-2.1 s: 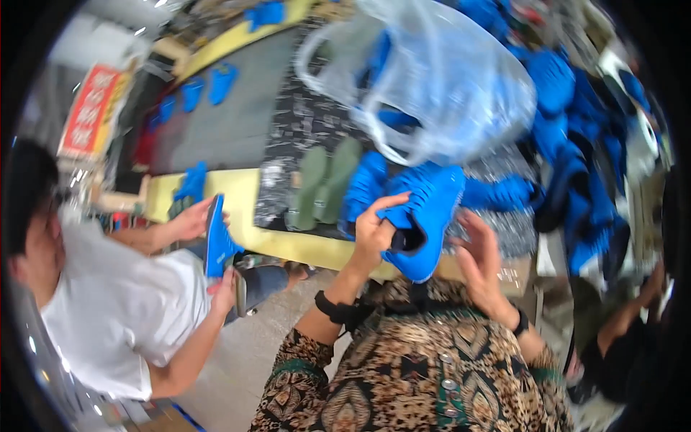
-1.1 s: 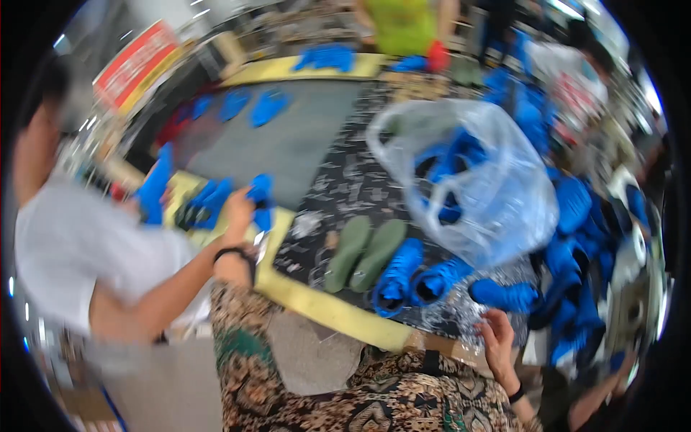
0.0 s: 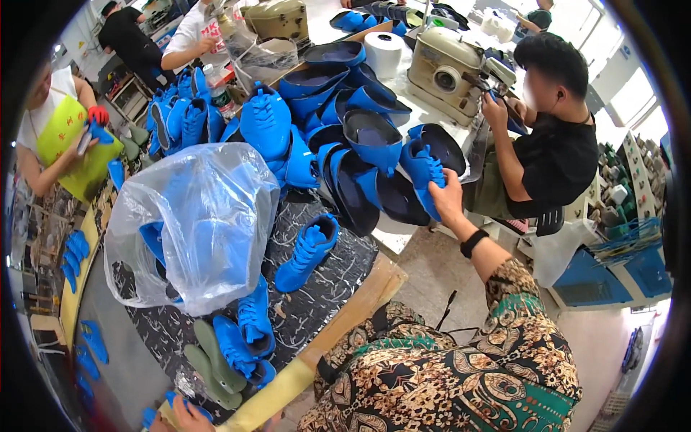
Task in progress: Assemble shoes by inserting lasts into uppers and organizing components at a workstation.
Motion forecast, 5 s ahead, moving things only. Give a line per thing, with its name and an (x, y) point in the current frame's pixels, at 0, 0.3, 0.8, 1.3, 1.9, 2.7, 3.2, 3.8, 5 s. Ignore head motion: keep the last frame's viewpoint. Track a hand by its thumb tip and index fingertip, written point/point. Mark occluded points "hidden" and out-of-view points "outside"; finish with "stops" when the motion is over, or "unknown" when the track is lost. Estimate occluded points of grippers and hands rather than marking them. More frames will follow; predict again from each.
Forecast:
blue laced shoe upper: (424, 173) (405, 180) (319, 332) (274, 321) (275, 340) (272, 336) (201, 374) (161, 373) (186, 408)
left hand: (190, 402)/(181, 396) (242, 356)/(243, 347) (320, 334)/(308, 301) (290, 328)/(267, 320) (269, 341)/(259, 328) (273, 342)/(256, 326) (236, 384)/(222, 379) (174, 381)/(169, 378) (283, 338)/(281, 328)
right hand: (431, 183)/(441, 170) (425, 193)/(430, 171) (343, 296)/(316, 295) (306, 340)/(282, 291) (305, 353)/(282, 308) (305, 348)/(282, 309) (291, 369)/(253, 332) (306, 354)/(285, 340) (367, 323)/(358, 316)

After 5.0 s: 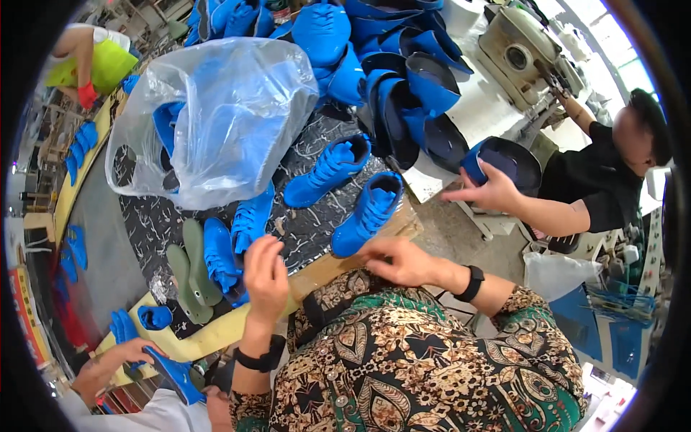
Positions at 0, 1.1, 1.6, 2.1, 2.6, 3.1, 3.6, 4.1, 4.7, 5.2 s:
blue laced shoe upper: (327, 171) (342, 125) (455, 31) hidden hidden hidden hidden hidden hidden hidden
blue laced shoe upper: (367, 214) (351, 195) (445, 82) hidden hidden hidden hidden hidden hidden hidden
clear plastic bag: (216, 121) (216, 121) (216, 121) (216, 121) (216, 121) (216, 121) (216, 121) (230, 128) (229, 142) (239, 77)
left hand: (274, 258)/(276, 246) (293, 264)/(284, 252) (306, 226)/(301, 220) (306, 225)/(299, 216) (303, 226)/(294, 215) (266, 278)/(259, 272) (270, 270)/(261, 261) (263, 292)/(252, 285) (255, 276)/(245, 267) (226, 248)/(196, 238)
right hand: (370, 265)/(362, 255) (389, 149)/(387, 129) (457, 67)/(461, 52) unknown

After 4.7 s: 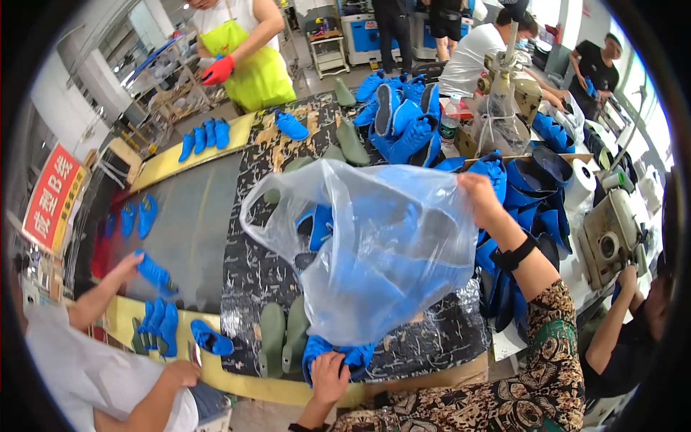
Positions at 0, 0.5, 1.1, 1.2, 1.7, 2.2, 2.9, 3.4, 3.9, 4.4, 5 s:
clear plastic bag: (373, 246) (439, 236) (448, 258) (431, 263) (365, 250) (310, 265) (259, 236) (270, 279) (286, 305) (300, 338) (351, 376)
left hand: (345, 368)/(341, 357) (356, 350)/(337, 332) (399, 309)/(397, 283) (379, 310)/(381, 296) (307, 257)/(312, 252) (351, 250)/(357, 244) (311, 252)/(317, 242) (319, 267)/(324, 256) (328, 303)/(332, 292) (316, 376)/(319, 364) (361, 406)/(366, 396)
right hand: (456, 177)/(451, 181) (333, 199)/(332, 197) (368, 391)/(363, 381) (410, 337)/(398, 316) (451, 221)/(471, 180) (368, 177)/(365, 176) (256, 161)/(258, 156) (506, 239)/(503, 237) (527, 301)/(519, 269) outside/(331, 393) (432, 410)/(434, 373)

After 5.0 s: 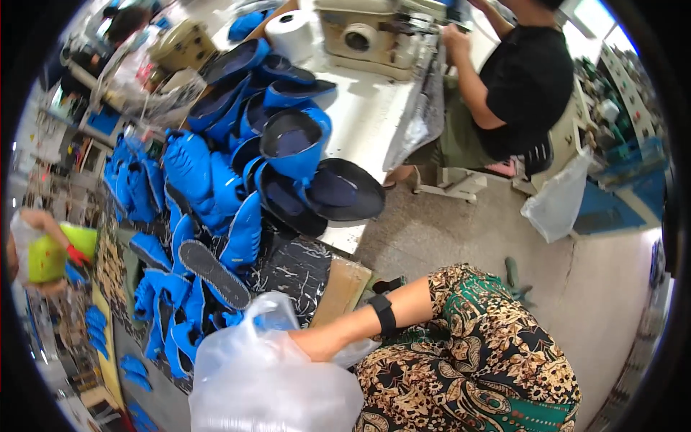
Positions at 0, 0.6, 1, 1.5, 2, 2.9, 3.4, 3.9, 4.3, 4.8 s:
clear plastic bag: (270, 378) (320, 301) (436, 271) (540, 329) (542, 329) (557, 203) (537, 217) (548, 208) stops
left hand: (322, 378)/(318, 366) (359, 351)/(363, 338) (452, 291)/(453, 279) (559, 237)/(559, 232) (568, 182)/(569, 177) (553, 234)/(553, 229) (545, 224)/(548, 220) (525, 278)/(528, 278) (483, 312)/(482, 316) (500, 317)/(498, 320)
right hand: (286, 380)/(248, 357) (386, 371)/(384, 316) (483, 293)/(489, 271) (557, 324)/(559, 322) (552, 321)/(551, 323) (572, 200)/(575, 197) (556, 214)/(552, 215) (532, 314)/(528, 313) (473, 353)/(469, 354) (483, 358)/(478, 359)

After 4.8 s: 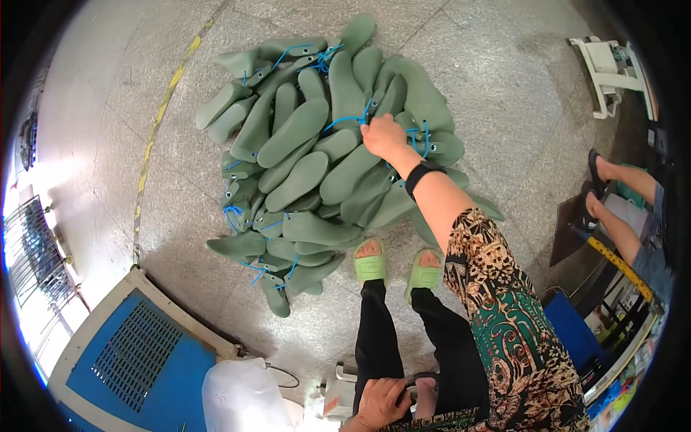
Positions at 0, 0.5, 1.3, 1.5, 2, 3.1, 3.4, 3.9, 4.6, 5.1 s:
tied bundle of green shoe lasts: (416, 151) (421, 160) (455, 242) (523, 296) (577, 418) hidden outside outside (576, 414) (576, 414)
blue laced shoe upper: hidden hidden hidden hidden (616, 387) (616, 387) (616, 387) (610, 384) (608, 398) (610, 402)
left hand: (408, 392)/(408, 380) (399, 391)/(401, 379) (397, 377)/(402, 364) (400, 379)/(403, 368) outside (619, 384)/(619, 379) (589, 384)/(595, 374) (598, 377)/(596, 377) (597, 378)/(603, 384) (599, 392)/(602, 391)
right hand: (361, 125)/(371, 123) (420, 167)/(427, 162) (486, 279)/(492, 295) (532, 361)/(534, 364) unknown

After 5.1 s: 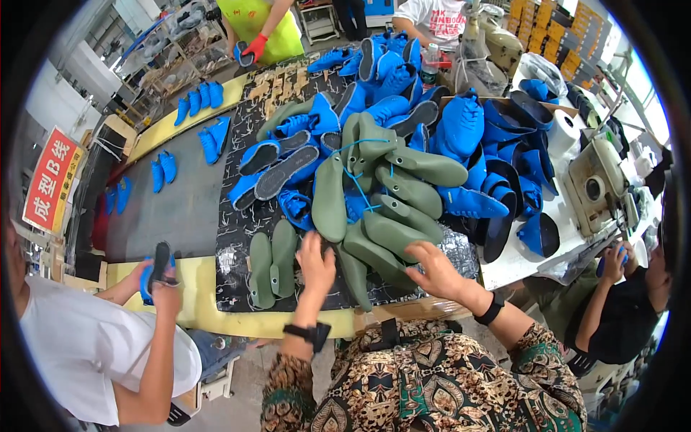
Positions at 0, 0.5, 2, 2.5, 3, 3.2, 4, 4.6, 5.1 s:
tied bundle of green shoe lasts: (378, 200) (371, 202) (376, 218) (386, 209) (400, 206) (392, 205) (392, 203) (380, 209) (375, 210)
left hand: (329, 251)/(318, 232) (361, 271)/(333, 255) (380, 302)/(386, 287) (358, 291)/(365, 277) (374, 218)/(384, 210) (382, 191)/(390, 188) (360, 269)/(356, 256) (349, 270)/(346, 254) (349, 270)/(338, 254)
right hand: (410, 273)/(409, 251) (370, 244)/(376, 217) (386, 274)/(388, 266) (364, 281)/(364, 266) (369, 267)/(371, 251) (351, 272)/(349, 254) (353, 271)/(358, 270) (508, 234)/(520, 225) (502, 239)/(503, 235)

